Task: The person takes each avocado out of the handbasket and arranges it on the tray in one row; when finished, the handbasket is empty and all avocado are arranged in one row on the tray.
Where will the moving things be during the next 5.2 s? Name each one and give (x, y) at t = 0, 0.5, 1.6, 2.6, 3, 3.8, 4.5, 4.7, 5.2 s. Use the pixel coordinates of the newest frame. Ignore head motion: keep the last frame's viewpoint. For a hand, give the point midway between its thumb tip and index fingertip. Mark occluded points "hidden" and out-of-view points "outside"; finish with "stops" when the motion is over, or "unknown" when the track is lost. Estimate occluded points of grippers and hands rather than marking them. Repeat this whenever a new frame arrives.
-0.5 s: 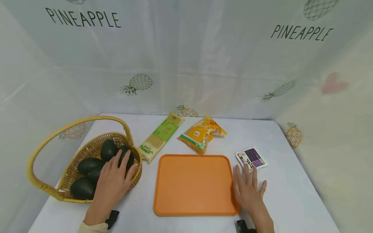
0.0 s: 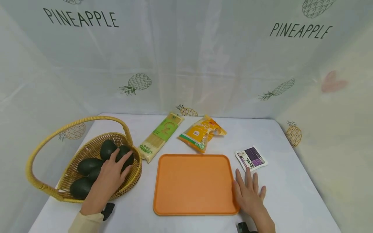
dark green avocado: (125, 156) (125, 156) (129, 164) (126, 158) (131, 158) (150, 163) (159, 167) (161, 171) (162, 173)
left hand: (129, 160) (130, 163) (133, 169) (130, 163) (136, 163) (155, 171) (164, 176) (165, 179) (166, 182)

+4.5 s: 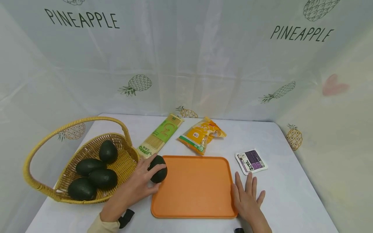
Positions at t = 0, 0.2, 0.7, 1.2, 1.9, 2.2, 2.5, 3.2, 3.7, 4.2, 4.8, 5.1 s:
dark green avocado: (157, 169) (159, 172) (161, 175) (163, 176) (167, 177) stops
left hand: (163, 177) (164, 181) (165, 184) (166, 184) (172, 184) (172, 182) (170, 182) (163, 176) (156, 173) (150, 169) (137, 170) (128, 170)

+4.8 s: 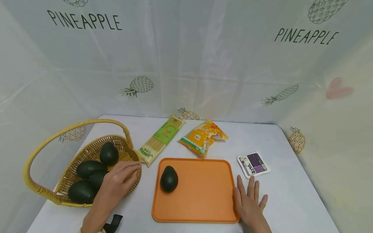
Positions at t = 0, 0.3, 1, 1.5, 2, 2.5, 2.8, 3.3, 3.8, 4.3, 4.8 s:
dark green avocado: (98, 179) (98, 179) (98, 179) (98, 179) (98, 179) (110, 184) (111, 185) (111, 183) (110, 178) (114, 172) (124, 173)
left hand: (138, 173) (129, 173) (116, 174) (110, 177) (109, 181) (113, 184) (115, 185) (115, 183) (115, 175) (118, 169) (129, 170)

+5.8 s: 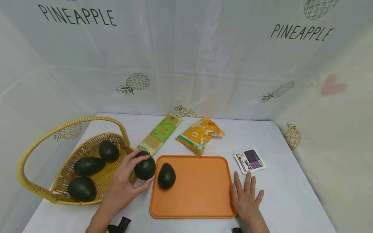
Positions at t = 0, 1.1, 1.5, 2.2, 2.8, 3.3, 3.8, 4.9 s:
dark green avocado: (144, 166) (167, 167) (172, 168) (180, 169) (184, 173) (180, 177) stops
left hand: (150, 170) (173, 174) (178, 176) (186, 178) (189, 182) (185, 186) (185, 186) (189, 186)

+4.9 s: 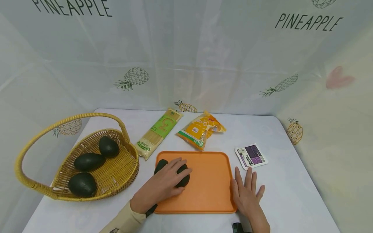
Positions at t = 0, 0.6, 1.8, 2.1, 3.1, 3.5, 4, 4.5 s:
left hand: (189, 183) (179, 172) (147, 167) (142, 167) (121, 168) (114, 169) (109, 172) (104, 170)

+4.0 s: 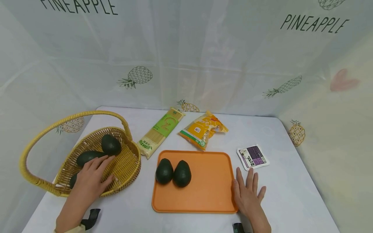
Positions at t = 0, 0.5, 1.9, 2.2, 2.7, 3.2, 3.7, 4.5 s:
dark green avocado: (90, 158) (90, 158) (95, 160) (95, 162) (99, 163) (101, 159) (103, 153) (120, 149)
left hand: (111, 170) (107, 168) (97, 164) (99, 165) (102, 165) (103, 161) (106, 156) (124, 154)

